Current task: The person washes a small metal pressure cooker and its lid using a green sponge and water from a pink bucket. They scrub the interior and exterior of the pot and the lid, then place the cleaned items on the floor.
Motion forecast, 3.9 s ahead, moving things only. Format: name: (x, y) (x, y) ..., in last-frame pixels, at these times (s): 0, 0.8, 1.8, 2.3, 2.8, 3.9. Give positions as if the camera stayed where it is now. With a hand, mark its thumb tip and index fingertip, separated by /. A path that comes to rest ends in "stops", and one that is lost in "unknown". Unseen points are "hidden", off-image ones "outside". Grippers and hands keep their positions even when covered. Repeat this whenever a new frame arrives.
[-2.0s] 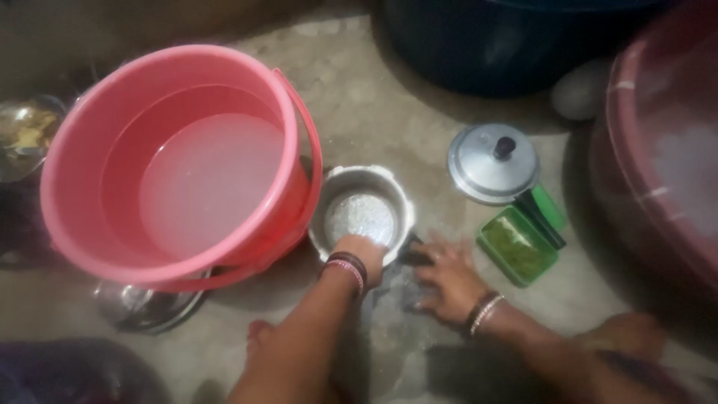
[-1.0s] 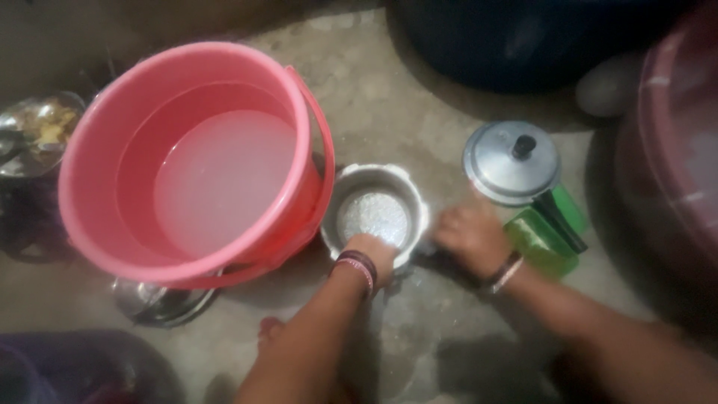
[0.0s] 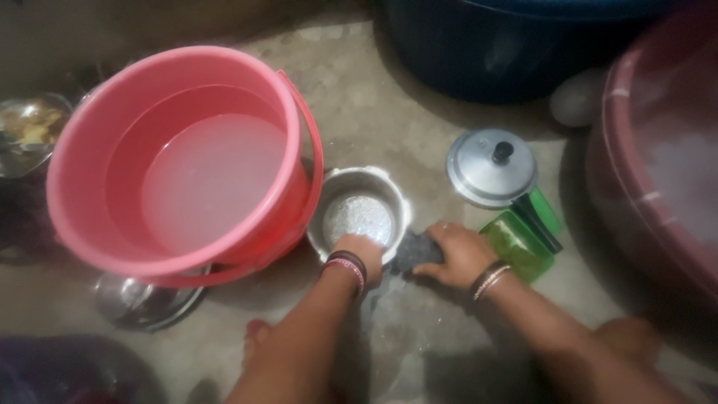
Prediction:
dark grey scrubber pad: (417, 251) (426, 248) (412, 301) stops
left hand: (372, 267)/(378, 261) (379, 261)/(381, 256) (263, 123)/(260, 139) (253, 107)/(259, 99) (267, 111)/(263, 128) (388, 273)/(391, 261)
right hand: (417, 271)/(429, 240) (430, 241)/(445, 254) (414, 189)/(403, 189) (376, 184)/(383, 195) (368, 193)/(359, 191) (406, 309)/(398, 294)

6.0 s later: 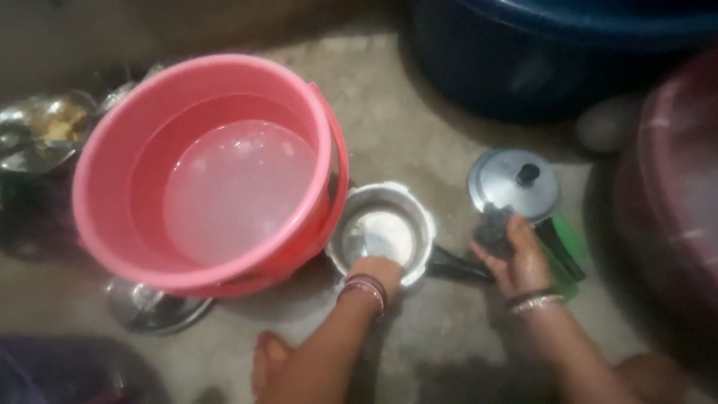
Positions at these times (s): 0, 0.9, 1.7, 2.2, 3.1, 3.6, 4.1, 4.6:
small metal pressure cooker pot: (380, 233) (376, 237) (394, 234) (429, 289) (416, 254) (440, 281) (432, 276) (400, 252)
dark grey scrubber pad: (495, 230) (447, 263) (538, 260) (559, 232) (561, 253) (542, 265) (516, 262) (454, 265)
left hand: (388, 293)/(391, 287) (388, 283)/(391, 281) (421, 281)/(414, 268) (418, 262)/(406, 261) (452, 286)/(446, 271) (451, 335)/(425, 313) (403, 240)/(419, 223) (359, 247)/(385, 209)
right hand: (498, 226)/(505, 211) (460, 266)/(458, 255) (554, 250)/(549, 245) (583, 218)/(566, 214) (585, 243)/(572, 241) (557, 256)/(557, 250) (510, 261)/(513, 244) (441, 271)/(446, 254)

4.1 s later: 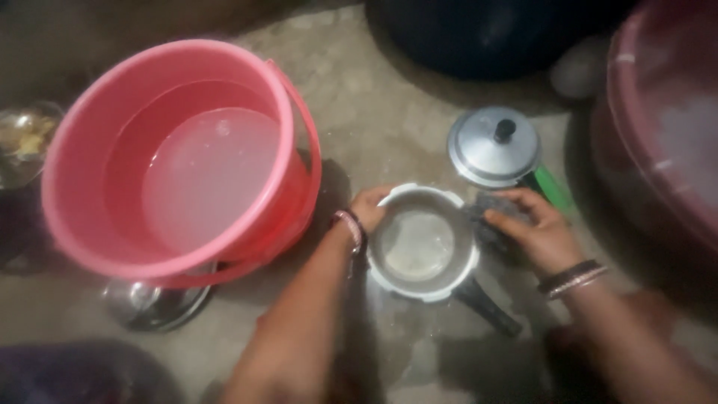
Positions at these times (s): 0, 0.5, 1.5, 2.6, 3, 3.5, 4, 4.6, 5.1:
small metal pressure cooker pot: (422, 241) (382, 218) (380, 223) (390, 221) (385, 220) (385, 222) (379, 223) stops
dark grey scrubber pad: (496, 214) (436, 226) (420, 231) (374, 269) (367, 273) (400, 249) (411, 219) (415, 229) (415, 206)
left hand: (388, 208)/(402, 189) (340, 219)/(360, 177) (392, 224)/(399, 198) (392, 196)/(399, 182) (380, 191)/(388, 174) (372, 185)/(379, 167) (368, 188)/(379, 171) (371, 186)/(384, 165) (365, 185)/(377, 167)
right hand: (490, 215)/(493, 198) (423, 233)/(428, 215) (419, 254)/(414, 242) (401, 264)/(391, 254) (388, 278)/(383, 263) (406, 254)/(396, 242) (419, 241)/(403, 232) (420, 242)/(405, 230) (421, 227)/(408, 220)

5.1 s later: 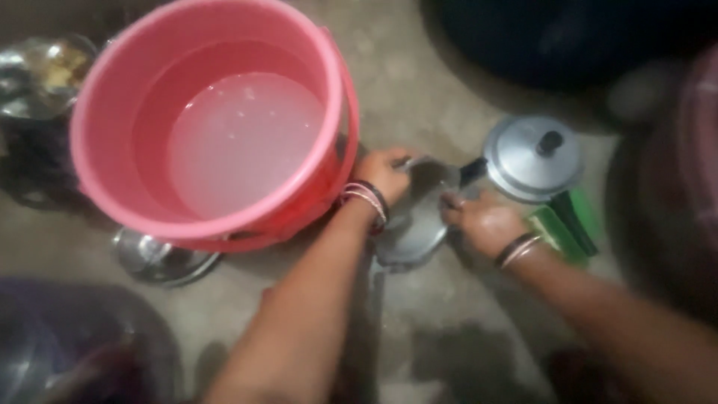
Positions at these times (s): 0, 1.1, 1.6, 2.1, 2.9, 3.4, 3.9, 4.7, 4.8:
dark grey scrubber pad: (451, 205) (398, 265) (398, 261) hidden hidden hidden hidden (491, 325) (491, 325)
left hand: (405, 176)/(421, 159) (404, 172)/(419, 156) (403, 175)/(419, 158) (406, 179)/(424, 163) (411, 177)/(426, 163) (405, 178)/(427, 162) (399, 163)/(422, 129) (412, 189)/(440, 161) (411, 187)/(438, 162)
right hand: (454, 228)/(441, 219) (411, 289)/(402, 241) (416, 284)/(395, 238) (407, 255)/(394, 229) (428, 243)/(415, 218) (384, 279)/(368, 247) (429, 240)/(417, 232) (397, 260)/(392, 246) (411, 287)/(402, 253)

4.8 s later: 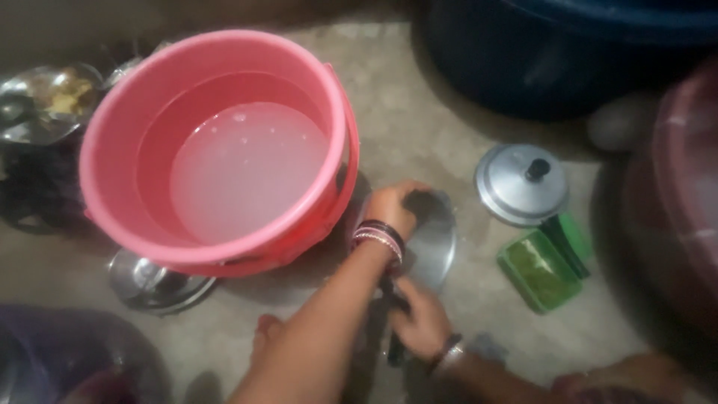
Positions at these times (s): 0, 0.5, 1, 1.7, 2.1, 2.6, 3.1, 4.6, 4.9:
small metal pressure cooker pot: (415, 238) (414, 242) (414, 248) (415, 250) (417, 246) (415, 246) (416, 245) (414, 255) (419, 248)
dark grey scrubber pad: (485, 347) (475, 352) (467, 357) (447, 263) (405, 293) (417, 288) (410, 291) (445, 264) (398, 311)
left hand: (404, 213)/(429, 189) (410, 214)/(435, 196) (406, 212)/(434, 193) (416, 216)/(441, 202) (418, 217)/(445, 201) (410, 215)/(441, 202) (412, 215)/(440, 204) (416, 218)/(434, 213) (416, 222)/(439, 215)
right hand: (406, 310)/(396, 277) (443, 315)/(419, 280) (485, 372)/(461, 352) (458, 278)/(433, 263) (409, 300)/(405, 289) (424, 289)/(411, 279) (418, 288)/(409, 285) (451, 282)/(429, 266) (398, 321)/(404, 288)

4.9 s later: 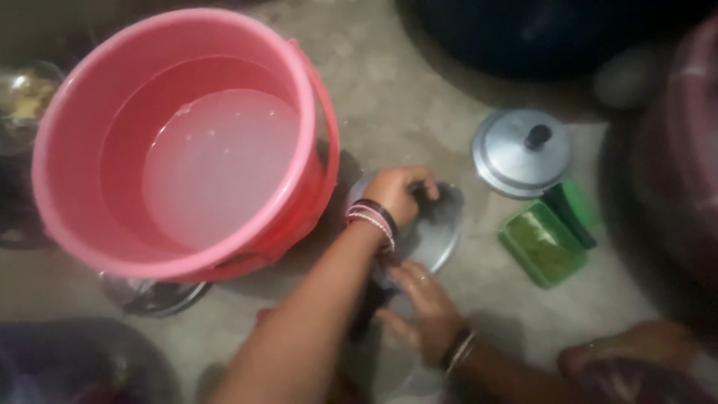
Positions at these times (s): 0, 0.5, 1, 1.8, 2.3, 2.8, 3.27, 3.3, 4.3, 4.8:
small metal pressure cooker pot: (413, 228) (416, 232) (414, 245) (418, 241) (418, 242) (421, 249) (415, 233) (416, 238) (428, 253) (416, 257)
dark grey scrubber pad: (395, 294) (399, 280) hidden hidden hidden (508, 331) stops
left hand: (409, 200)/(433, 192) (421, 211)/(442, 200) (427, 209)/(449, 206) (422, 204)/(448, 199) (420, 200)/(448, 192) (430, 202)/(446, 194) (403, 206)/(427, 166) (405, 204)/(424, 166) (439, 206)/(436, 202) (422, 193)/(418, 194)
right hand: (395, 304)/(400, 270) (385, 288)/(391, 264) (458, 260)/(436, 245) (432, 292)/(414, 273) (449, 320)/(434, 277) (479, 241)/(443, 218) (409, 318)/(395, 285) (403, 315)/(389, 286) (415, 257)/(371, 255) (442, 253)/(431, 208)

